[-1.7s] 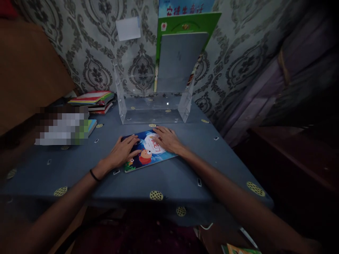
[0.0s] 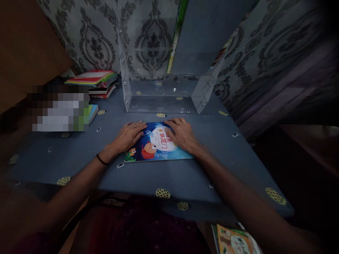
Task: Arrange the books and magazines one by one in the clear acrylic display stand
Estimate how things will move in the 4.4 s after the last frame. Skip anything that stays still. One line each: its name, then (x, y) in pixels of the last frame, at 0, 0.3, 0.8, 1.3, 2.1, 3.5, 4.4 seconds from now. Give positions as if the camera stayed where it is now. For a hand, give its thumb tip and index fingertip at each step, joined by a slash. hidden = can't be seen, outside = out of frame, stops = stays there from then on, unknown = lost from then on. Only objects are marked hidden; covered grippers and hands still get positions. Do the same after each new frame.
blue picture book with orange fish: (157, 142) (158, 142) (157, 142) (157, 143) (159, 142) (173, 145) (171, 142)
left hand: (142, 132)/(147, 127) (150, 129)/(158, 126) (136, 127)/(143, 124) (136, 127)/(143, 124) (137, 134)/(139, 134) (185, 142)/(189, 138) (159, 142)/(166, 134)
right hand: (165, 128)/(163, 122) (166, 128)/(164, 122) (166, 127)/(164, 122) (171, 129)/(170, 122) (186, 143)/(178, 133) (186, 124)/(178, 120) (180, 153)/(173, 144)

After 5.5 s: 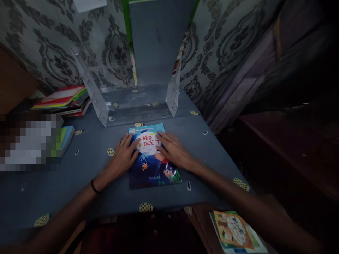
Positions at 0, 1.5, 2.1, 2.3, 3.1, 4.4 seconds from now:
blue picture book with orange fish: (152, 155) (152, 152) (140, 113) (145, 141) (150, 154) (150, 155)
left hand: (138, 150)/(140, 140) (136, 136)/(136, 132) (115, 110)/(113, 96) (117, 150)/(127, 139) (132, 143)/(137, 136) (154, 141)/(158, 133)
right hand: (156, 147)/(154, 136) (159, 142)/(160, 127) (164, 126)/(159, 122) (169, 138)/(160, 131) (158, 148)/(145, 144) (160, 126)/(152, 124)

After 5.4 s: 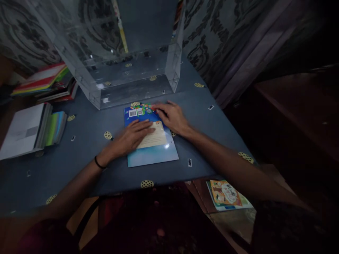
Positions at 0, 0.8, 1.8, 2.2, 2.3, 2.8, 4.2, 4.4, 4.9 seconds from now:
blue picture book with orange fish: (150, 134) (147, 133) (149, 136) (150, 130) (151, 127) (143, 92) (138, 58) (139, 66) (138, 45)
left hand: (145, 136)/(155, 131) (139, 133)/(147, 126) (127, 137)/(144, 135) (128, 130)/(138, 118) (128, 127)/(135, 115) (127, 101)/(118, 115) (123, 74)/(115, 83) (122, 77)/(111, 88) (122, 61)/(116, 74)
right hand: (156, 110)/(150, 108) (168, 168)/(157, 153) (156, 127)/(150, 120) (166, 113)/(155, 113) (170, 110)/(157, 110) (171, 93)/(164, 92) (159, 57)/(171, 61) (160, 66)/(174, 66) (168, 46)/(175, 53)

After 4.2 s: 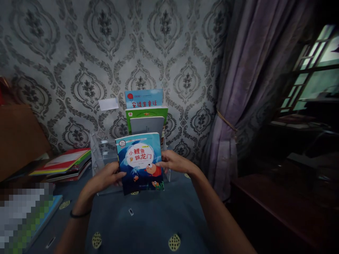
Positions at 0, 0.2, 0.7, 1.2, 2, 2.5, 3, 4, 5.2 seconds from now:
blue picture book with orange fish: (140, 164) (140, 167) (141, 157) (147, 147) (146, 121) (147, 120) (150, 125) (150, 121) (146, 129)
left hand: (129, 174)/(122, 176) (128, 175)/(117, 179) (130, 166)/(124, 171) (134, 158)/(129, 161) (126, 136)/(121, 141) (128, 135)/(124, 139) (130, 138)/(128, 141) (134, 134)/(131, 135) unknown
right hand: (153, 166)/(161, 167) (154, 169)/(163, 170) (158, 159)/(163, 163) (165, 150)/(169, 155) (165, 129)/(167, 132) (165, 125)/(165, 126) unknown

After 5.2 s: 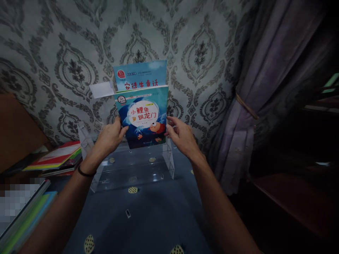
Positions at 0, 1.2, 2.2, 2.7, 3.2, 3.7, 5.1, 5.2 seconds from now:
right hand: (166, 125)/(162, 118) (164, 127)/(164, 131) (164, 126)/(164, 127) (162, 125)/(164, 125) (159, 127)/(164, 128) (161, 128)/(165, 128) (165, 128)/(163, 129) (165, 127)/(164, 128)

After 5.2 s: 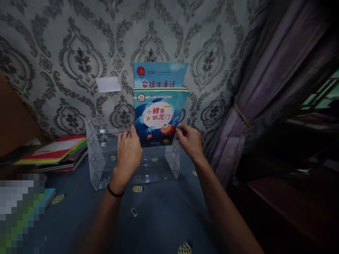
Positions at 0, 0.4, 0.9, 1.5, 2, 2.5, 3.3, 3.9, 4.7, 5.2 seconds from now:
thin white booklet with grey patch: (14, 200) (14, 200) outside outside outside outside outside outside outside outside
left hand: (135, 137)/(134, 125) (119, 173)/(125, 157) outside/(4, 209) outside outside unknown
right hand: (176, 129)/(174, 129) (150, 152)/(145, 147) (104, 219)/(99, 195) (99, 246)/(90, 222) (96, 252)/(89, 223) (97, 252)/(87, 224) outside/(80, 253) (142, 233)/(140, 205) outside/(117, 228) outside/(135, 224)

